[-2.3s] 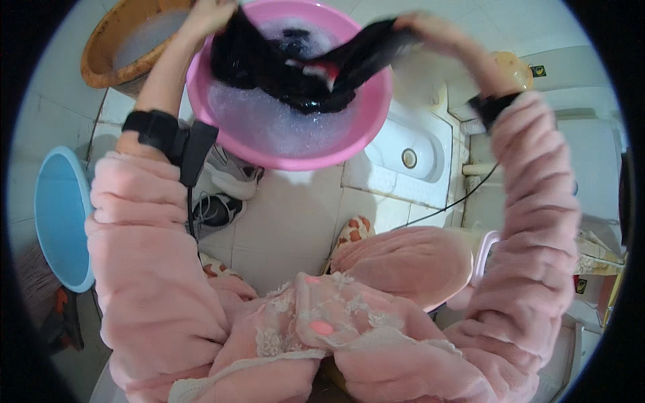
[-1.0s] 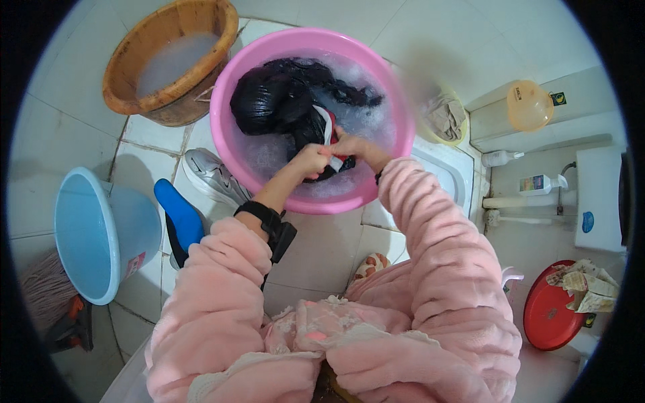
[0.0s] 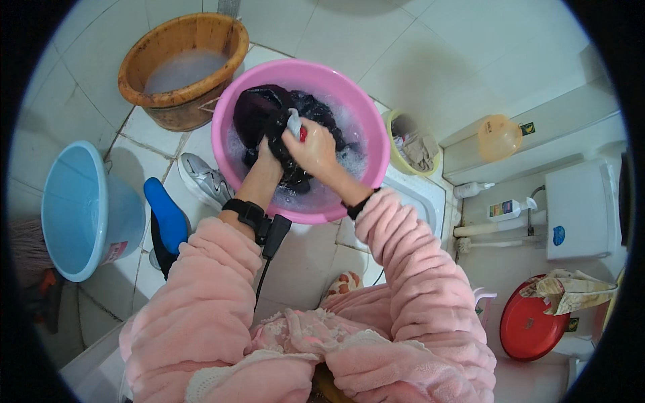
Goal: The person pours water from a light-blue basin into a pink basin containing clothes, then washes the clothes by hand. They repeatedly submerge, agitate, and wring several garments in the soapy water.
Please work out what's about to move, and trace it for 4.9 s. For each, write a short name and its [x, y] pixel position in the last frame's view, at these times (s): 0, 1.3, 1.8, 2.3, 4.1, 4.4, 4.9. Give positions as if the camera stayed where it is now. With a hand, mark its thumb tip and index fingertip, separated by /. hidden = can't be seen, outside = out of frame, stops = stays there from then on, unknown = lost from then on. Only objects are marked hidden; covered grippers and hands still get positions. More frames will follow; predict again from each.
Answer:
black garment with red and white trim: [280, 131] [310, 126] [297, 145] [297, 139] [277, 135] [283, 144] [286, 130]
left hand: [270, 115]/[289, 114] [273, 128]/[281, 145] [290, 112]/[317, 115] [255, 103]/[266, 102] [272, 153]/[255, 155] [268, 139]/[283, 146] [295, 141]/[293, 145]
right hand: [285, 133]/[293, 130] [372, 92]/[363, 77] [314, 145]/[315, 134] [327, 179]/[332, 171] [304, 202]/[309, 183] [311, 151]/[306, 137] [318, 139]/[320, 125]

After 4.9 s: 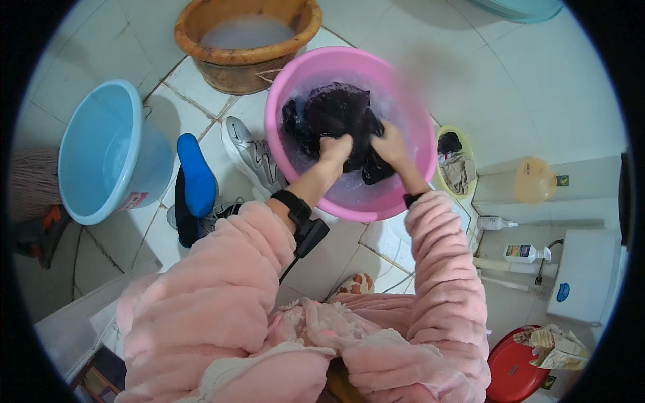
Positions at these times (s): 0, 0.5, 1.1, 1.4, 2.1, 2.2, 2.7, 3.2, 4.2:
black garment with red and white trim: [341, 119] [347, 139] [349, 150] [349, 151] [391, 169] [408, 169] [349, 121] [333, 116] [337, 126]
left hand: [348, 133]/[343, 135] [370, 214]/[364, 205] [335, 113]/[360, 129] [348, 117]/[363, 120] [369, 115]/[389, 130] [370, 102]/[385, 109] [339, 115]/[332, 112] [317, 117]/[333, 124] [374, 185]/[361, 172]
right hand: [371, 137]/[375, 123] [348, 179]/[357, 159] [360, 183]/[358, 147] [358, 150]/[359, 128] [438, 203]/[427, 169] [453, 200]/[450, 151] [363, 159]/[367, 135] [356, 146]/[356, 121] [340, 147]/[340, 128]

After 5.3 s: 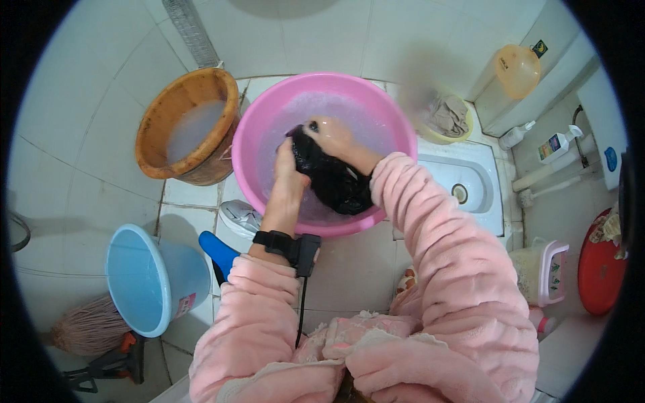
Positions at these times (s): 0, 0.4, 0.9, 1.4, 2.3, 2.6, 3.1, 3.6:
black garment with red and white trim: [328, 173] [319, 176] [326, 184] [315, 180] [331, 150] [317, 124] [309, 145] [321, 136]
left hand: [288, 138]/[301, 134] [301, 167]/[272, 158] [269, 158]/[290, 151] [282, 146]/[298, 146] [344, 160]/[323, 113] [343, 153]/[324, 127] [274, 100]/[281, 99] [292, 102]/[310, 96]
right hand: [304, 128]/[307, 126] [324, 180]/[318, 162] [295, 162]/[292, 152] [286, 140]/[290, 128] [297, 97]/[296, 102] [299, 38]/[305, 46] [356, 153]/[349, 188] [347, 114]/[322, 110]

